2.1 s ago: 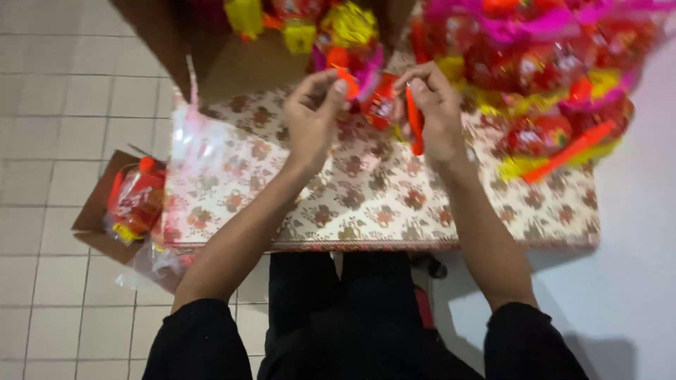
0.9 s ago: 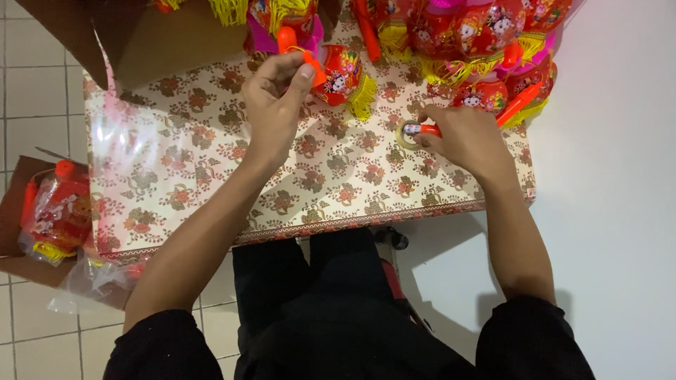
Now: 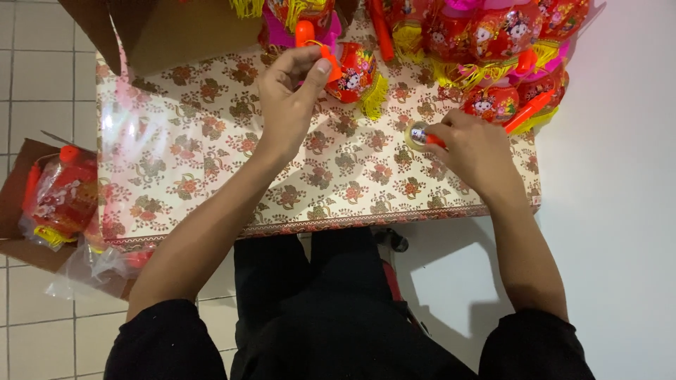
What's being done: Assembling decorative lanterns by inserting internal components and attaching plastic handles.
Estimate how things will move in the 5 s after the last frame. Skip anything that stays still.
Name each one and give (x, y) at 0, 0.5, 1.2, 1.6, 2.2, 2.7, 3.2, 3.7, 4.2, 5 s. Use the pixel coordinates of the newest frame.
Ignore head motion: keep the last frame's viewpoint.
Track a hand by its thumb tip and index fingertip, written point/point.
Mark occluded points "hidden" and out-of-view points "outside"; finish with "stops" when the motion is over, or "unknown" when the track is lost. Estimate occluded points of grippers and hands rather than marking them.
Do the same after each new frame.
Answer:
red lantern with pink roof and yellow tassel: (351, 73) (349, 73) (349, 60) (345, 60) (346, 55) (351, 60) (357, 65) (359, 64) (367, 66) (366, 68)
orange plastic lantern handle: (436, 140) (445, 137) (366, 94) (351, 83) (343, 78) (343, 82) (339, 78) (339, 81) (349, 93) (298, 113)
left hand: (325, 64)/(324, 52) (323, 63)/(323, 51) (332, 73)/(339, 57) (324, 65)/(322, 41) (318, 58)/(311, 32) (315, 55)/(308, 29) (326, 58)/(319, 32) (336, 68)/(337, 37) (340, 79)/(350, 51) (296, 43)/(317, 75)
right hand: (424, 146)/(430, 132) (435, 148)/(447, 134) (347, 98)/(364, 76) (333, 84)/(349, 70) (335, 88)/(343, 63) (333, 95)/(345, 72) (341, 96)/(341, 81) (354, 93)/(333, 107) (369, 89)/(337, 117) (338, 80)/(365, 47)

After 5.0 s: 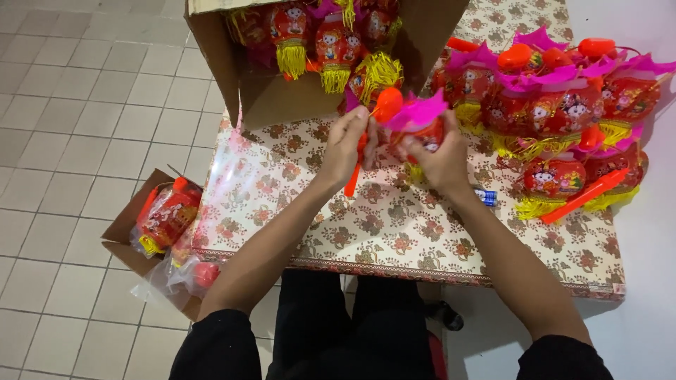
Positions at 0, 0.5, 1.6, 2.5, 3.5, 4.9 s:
red lantern with pink roof and yellow tassel: (419, 133) (423, 136) (407, 121) (391, 108) (425, 135) (414, 137)
orange plastic lantern handle: (357, 164) (378, 140) (372, 136) (358, 127) (383, 151) (381, 143)
left hand: (362, 111)/(376, 135) (414, 158)/(400, 118) (408, 154)/(386, 104) (400, 137)/(368, 90) (410, 157)/(398, 112) (404, 157)/(402, 116)
right hand: (395, 141)/(422, 118) (443, 136)/(440, 101) (428, 132)/(437, 131) (414, 133)/(407, 143) (455, 141)/(450, 108) (444, 129)/(440, 132)

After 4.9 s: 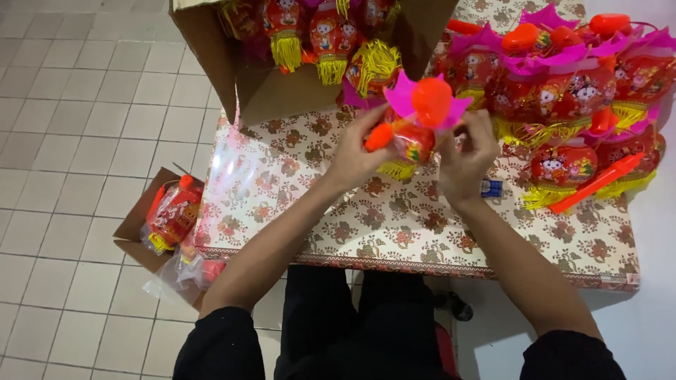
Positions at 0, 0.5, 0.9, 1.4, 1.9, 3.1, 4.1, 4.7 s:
red lantern with pink roof and yellow tassel: (414, 129) (399, 124) (373, 131) (378, 154) (365, 147) (374, 145) (409, 108) (403, 102)
orange plastic lantern handle: (379, 136) (353, 129) (318, 107) (333, 109) (317, 110) (322, 109) (369, 123) (357, 118)
left hand: (403, 150)/(401, 107) (379, 118)/(383, 85) (336, 126)/(354, 103) (338, 135)/(357, 117) (328, 129)/(348, 109) (334, 138)/(355, 115) (400, 131)/(380, 90) (394, 130)/(377, 91)
right hand: (445, 119)/(441, 122) (429, 114)/(431, 118) (411, 137)/(406, 127) (417, 142)/(399, 125) (408, 144)/(403, 149) (403, 136)/(406, 137) (413, 142)/(421, 137) (399, 140)/(441, 98)

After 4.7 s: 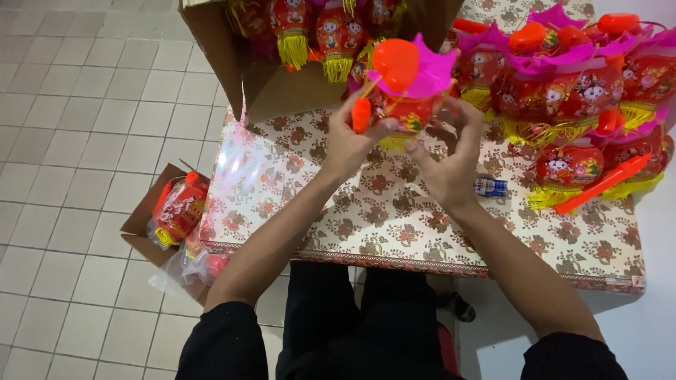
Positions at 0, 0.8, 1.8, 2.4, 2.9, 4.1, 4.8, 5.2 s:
red lantern with pink roof and yellow tassel: (407, 99) (414, 100) (411, 97) (425, 105) (415, 107) (409, 109) (408, 106) (412, 102)
orange plastic lantern handle: (361, 115) (366, 117) (366, 118) (382, 123) (337, 98) (362, 115) (366, 110) (372, 110)
left hand: (397, 127)/(381, 88) (401, 135)/(382, 86) (403, 132)/(378, 82) (395, 139)/(404, 115) (358, 105)/(367, 108) (391, 115)/(390, 107) (403, 136)/(389, 97) (399, 123)/(379, 78)
right hand: (402, 137)/(445, 95) (442, 127)/(475, 108) (424, 145)/(444, 104) (407, 133)/(463, 90) (406, 139)/(454, 95) (416, 149)/(424, 115) (417, 133)/(432, 105) (439, 125)/(442, 106)

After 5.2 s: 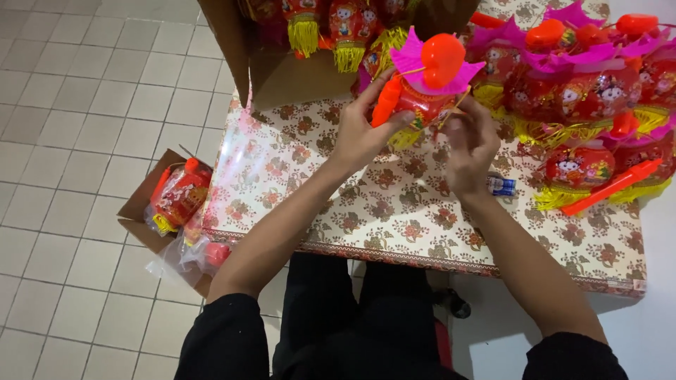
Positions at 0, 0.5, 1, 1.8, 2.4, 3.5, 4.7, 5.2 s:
red lantern with pink roof and yellow tassel: (428, 95) (418, 89) (407, 80) (415, 92) (406, 82) (415, 85) (436, 101) (450, 98)
orange plastic lantern handle: (387, 101) (376, 97) (364, 90) (364, 101) (357, 101) (365, 108) (391, 100) (400, 92)
left hand: (415, 116)/(395, 68) (404, 111)/(393, 82) (391, 96)/(386, 89) (377, 96)/(388, 115) (364, 87)/(376, 112) (373, 97)/(391, 105) (416, 114)/(410, 84) (411, 111)/(407, 100)
right hand: (454, 119)/(458, 101) (447, 116)/(452, 116) (426, 128)/(429, 112) (400, 146)/(408, 110) (411, 147)/(407, 163) (395, 170)/(402, 169) (455, 130)/(474, 93) (434, 119)/(476, 80)

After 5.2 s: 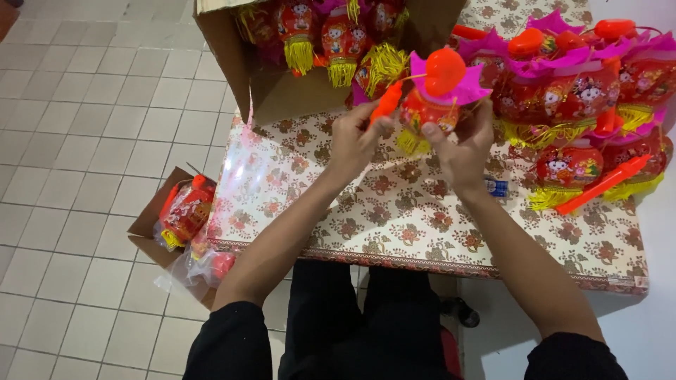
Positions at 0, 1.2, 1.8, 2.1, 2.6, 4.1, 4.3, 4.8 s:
red lantern with pink roof and yellow tassel: (433, 106) (429, 112) (444, 109) (503, 115) outside (653, 154) stops
orange plastic lantern handle: (387, 102) (390, 101) (389, 104) (460, 106) (649, 136) (606, 168) stops
left hand: (397, 119)/(395, 110) (387, 114)/(392, 91) (385, 116)/(397, 93) (456, 125)/(452, 87) (660, 162)/(639, 136) (469, 140)/(471, 137) (394, 107)/(381, 75) (392, 96)/(360, 44)
right hand: (418, 125)/(456, 87) (426, 117)/(451, 92) (446, 120)/(490, 92) (516, 131)/(550, 114) outside (548, 171)/(552, 162) (426, 144)/(430, 133) (402, 142)/(414, 124)

